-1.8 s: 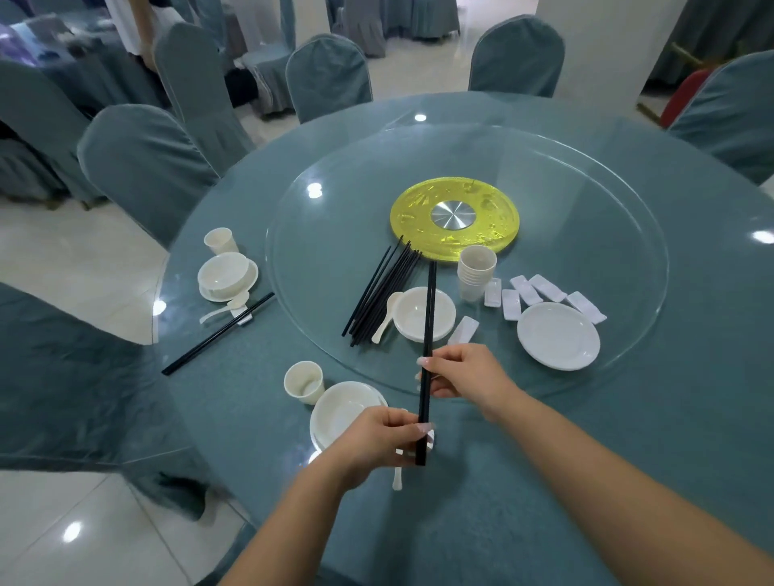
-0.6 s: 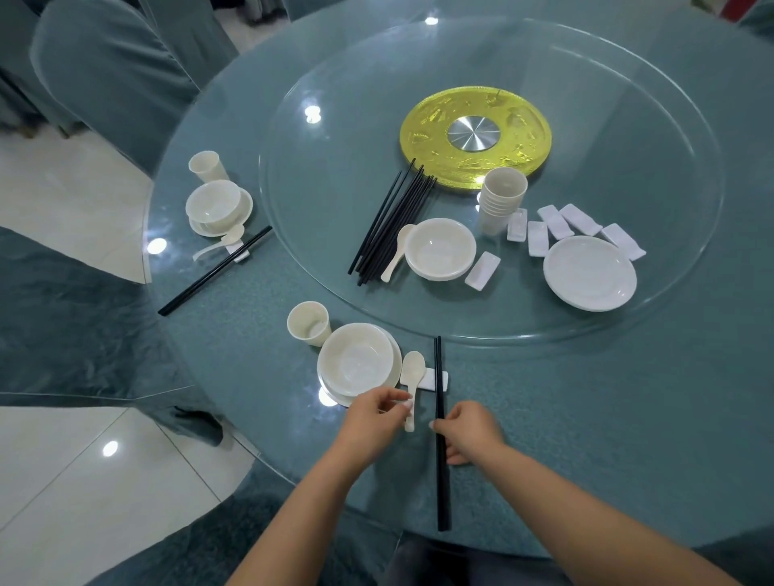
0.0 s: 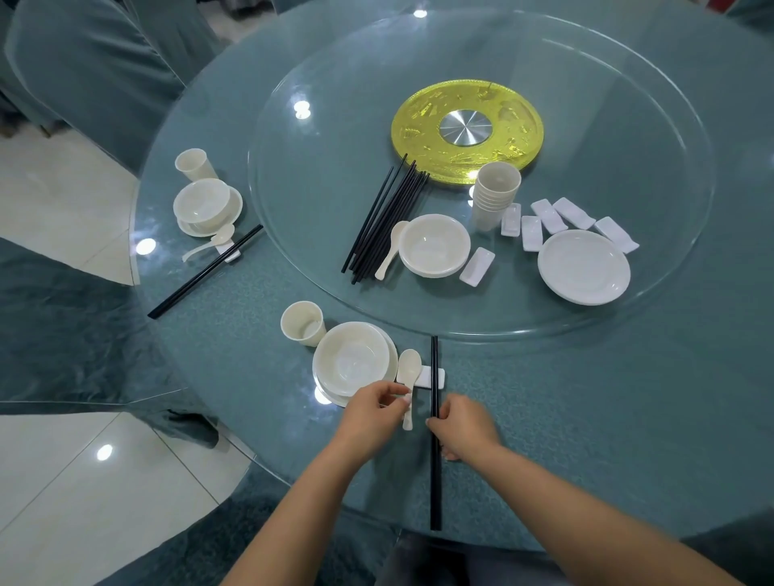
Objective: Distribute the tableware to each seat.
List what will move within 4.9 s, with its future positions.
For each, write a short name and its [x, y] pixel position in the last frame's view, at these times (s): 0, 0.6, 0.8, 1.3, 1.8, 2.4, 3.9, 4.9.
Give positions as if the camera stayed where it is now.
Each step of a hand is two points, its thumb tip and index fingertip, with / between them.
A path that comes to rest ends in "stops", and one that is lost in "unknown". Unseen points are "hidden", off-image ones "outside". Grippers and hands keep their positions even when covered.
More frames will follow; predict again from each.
small white plate: [584, 267] [584, 267] [584, 267] [584, 267] [584, 267] [606, 254] [637, 374] [651, 369]
glass turntable with yellow hub: [466, 128] [466, 128] [466, 128] [466, 128] [487, 115] [500, 113] [535, 119] outside
left hand: [407, 394]/[409, 390] [412, 383]/[415, 378] [419, 362]/[425, 358] [437, 340]/[433, 319] [470, 342]/[461, 308] [496, 340]/[483, 299] [554, 355]/[546, 307] [712, 433]/[708, 383]
right hand: [436, 418]/[440, 423] [439, 400]/[449, 409] [476, 362]/[479, 356] [494, 362]/[494, 317] [516, 353]/[510, 316] [626, 278]/[626, 298] [686, 385]/[693, 401] outside

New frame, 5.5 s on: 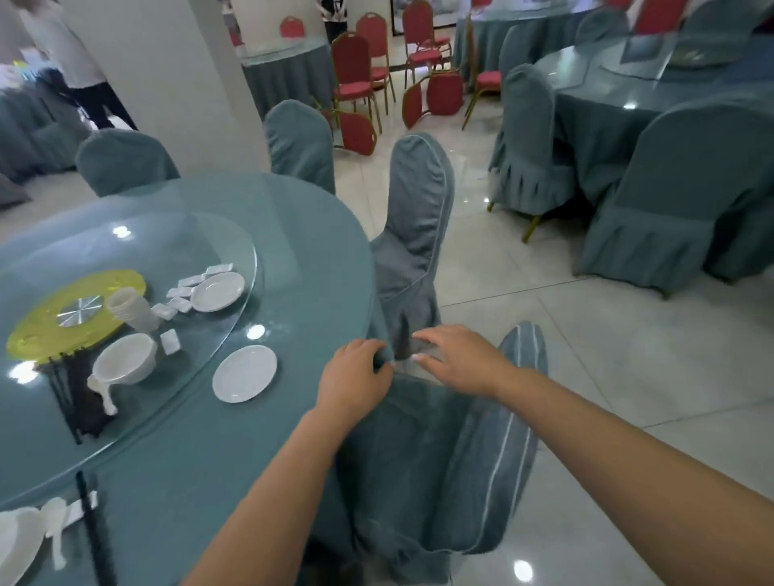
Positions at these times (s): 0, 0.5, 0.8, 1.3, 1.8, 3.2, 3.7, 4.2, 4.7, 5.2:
left hand: [390, 359]/[384, 340] [556, 315]/[543, 300] [566, 276]/[552, 265] [515, 235]/[505, 232] [448, 217]/[435, 218] [274, 280]/[255, 284] [245, 318]/[212, 324] [255, 309]/[224, 306] [239, 313]/[219, 320] [221, 321]/[207, 333]
right hand: [411, 353]/[413, 331] [583, 311]/[574, 292] [586, 277]/[576, 263] [529, 224]/[519, 216] [455, 201]/[440, 198] [293, 258]/[279, 261] [258, 281]/[238, 283] [257, 271]/[242, 279] [240, 284]/[219, 292] [244, 287]/[216, 291]

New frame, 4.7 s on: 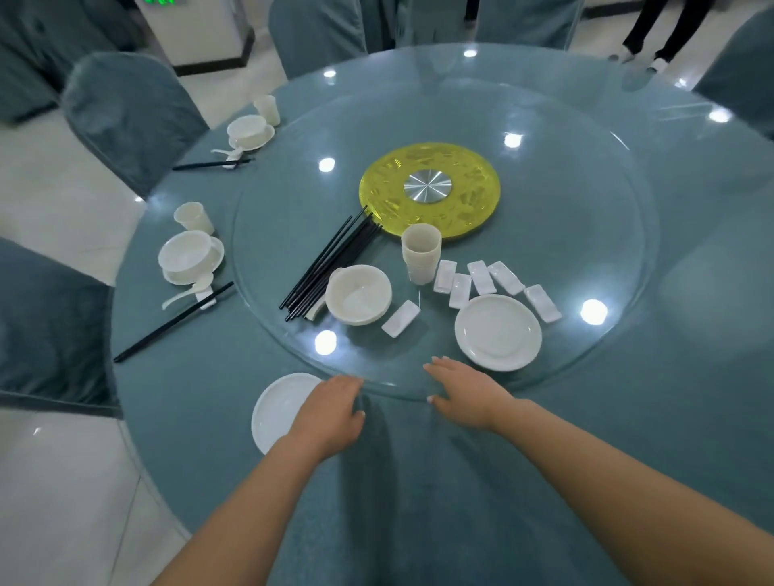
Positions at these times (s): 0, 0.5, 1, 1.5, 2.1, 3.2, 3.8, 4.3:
white bowl: [359, 294] [359, 294] [359, 294] [399, 247] [398, 251] [213, 418] [236, 412] [260, 422]
left hand: [363, 406]/[364, 375] [345, 385]/[341, 365] [380, 325]/[371, 330] [391, 305]/[380, 304] [391, 297]/[396, 292] [249, 424]/[263, 405] [260, 417]/[263, 393] [264, 423]/[264, 399]
right hand: [428, 393]/[424, 357] [444, 392]/[442, 346] [456, 362]/[458, 340] [438, 310]/[453, 307] [451, 292]/[456, 299] [322, 398]/[301, 402] [323, 400]/[314, 391] [332, 405]/[326, 393]

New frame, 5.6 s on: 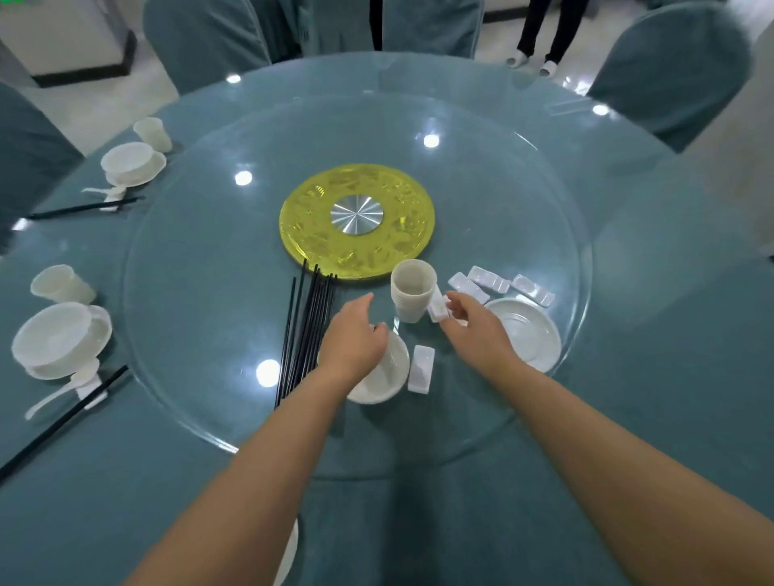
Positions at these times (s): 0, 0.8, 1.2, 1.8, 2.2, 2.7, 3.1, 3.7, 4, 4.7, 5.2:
small white cup: [414, 280] [413, 279] [413, 276] [406, 262] [316, 328] [162, 489] [148, 514] [159, 523] stops
left hand: [382, 321]/[367, 290] [390, 318]/[403, 271] [389, 328]/[401, 273] [380, 320]/[380, 250] [304, 387]/[277, 311] [158, 547]/[147, 483] [135, 585]/[135, 518] [154, 581]/[147, 516] [129, 555]/[110, 493] [282, 479]/[264, 448] [308, 470]/[294, 447]
right hand: [440, 315]/[441, 300] [430, 308]/[423, 270] [435, 320]/[424, 267] [431, 306]/[424, 259] [363, 379]/[340, 326] [210, 524]/[169, 481] [194, 536]/[155, 503] [193, 550]/[168, 511] [252, 496]/[240, 455] [414, 491]/[414, 426] [424, 411]/[431, 389]

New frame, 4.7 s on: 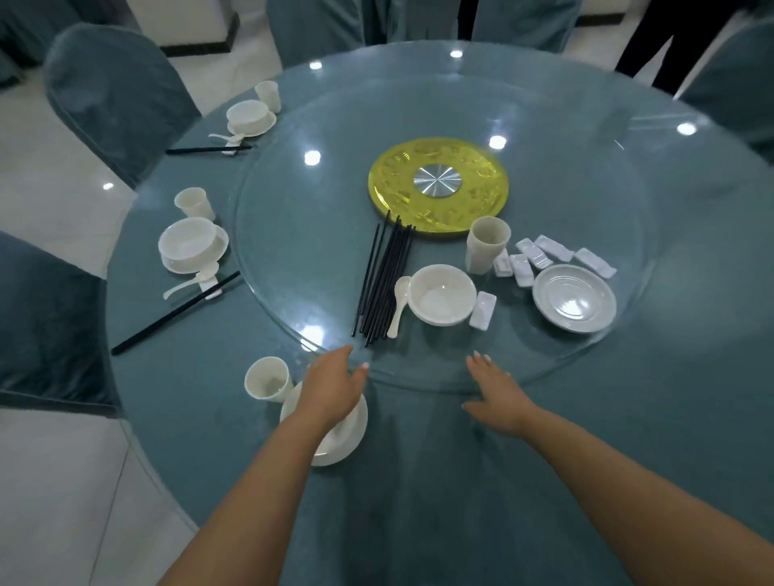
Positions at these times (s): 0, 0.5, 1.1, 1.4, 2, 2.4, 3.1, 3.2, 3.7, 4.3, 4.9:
white chopstick rest: [483, 311] [483, 311] [478, 308] [484, 337] [431, 391] [408, 415] [389, 437] [387, 437] [384, 433] [392, 431] [392, 431]
left hand: [365, 362]/[349, 342] [382, 365]/[368, 351] [378, 360]/[369, 340] [382, 368]/[376, 343] [409, 388]/[415, 382] [390, 420]/[391, 410] [349, 434]/[359, 406] [346, 435]/[356, 408] [342, 436]/[349, 411] [364, 401]/[362, 385] [386, 351]/[383, 335]
right hand: [465, 400]/[470, 353] [482, 339]/[489, 326] [470, 324]/[494, 312] [484, 356]/[502, 327] [444, 409]/[442, 366] [412, 427]/[412, 398] [396, 444]/[399, 423] [395, 443]/[398, 424] [389, 438]/[394, 419] [430, 401]/[430, 359] [464, 371]/[462, 336]

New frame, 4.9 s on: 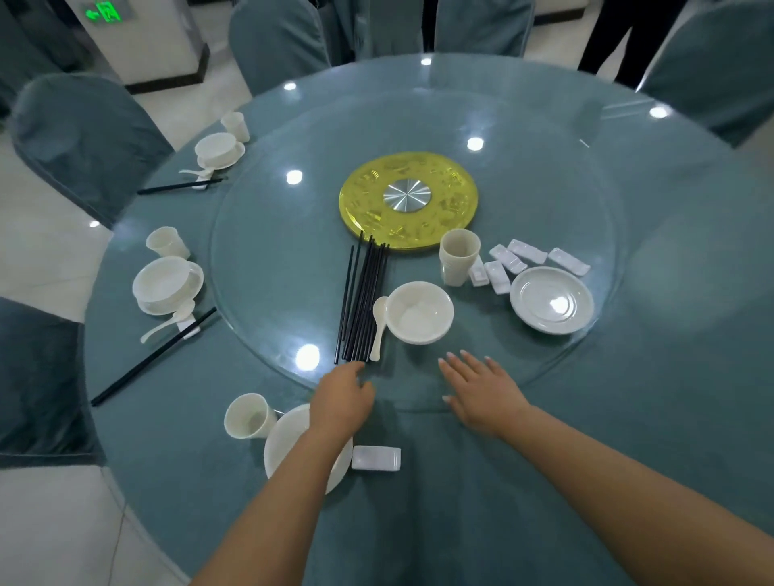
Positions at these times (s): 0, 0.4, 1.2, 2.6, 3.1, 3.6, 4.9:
white soup spoon: [380, 326] [380, 326] [383, 320] [368, 426] [358, 471] [361, 474] [359, 480]
left hand: [364, 379]/[361, 361] [386, 340]/[381, 346] [382, 333]/[379, 351] [365, 452]/[376, 468] [355, 500]/[365, 509] [357, 501]/[366, 506] [351, 478]/[355, 475]
right hand: [444, 391]/[441, 354] [466, 367]/[469, 332] [467, 376]/[470, 336] [374, 425]/[382, 444] [382, 462]/[387, 451] [392, 467]/[387, 448] [389, 430]/[390, 415]

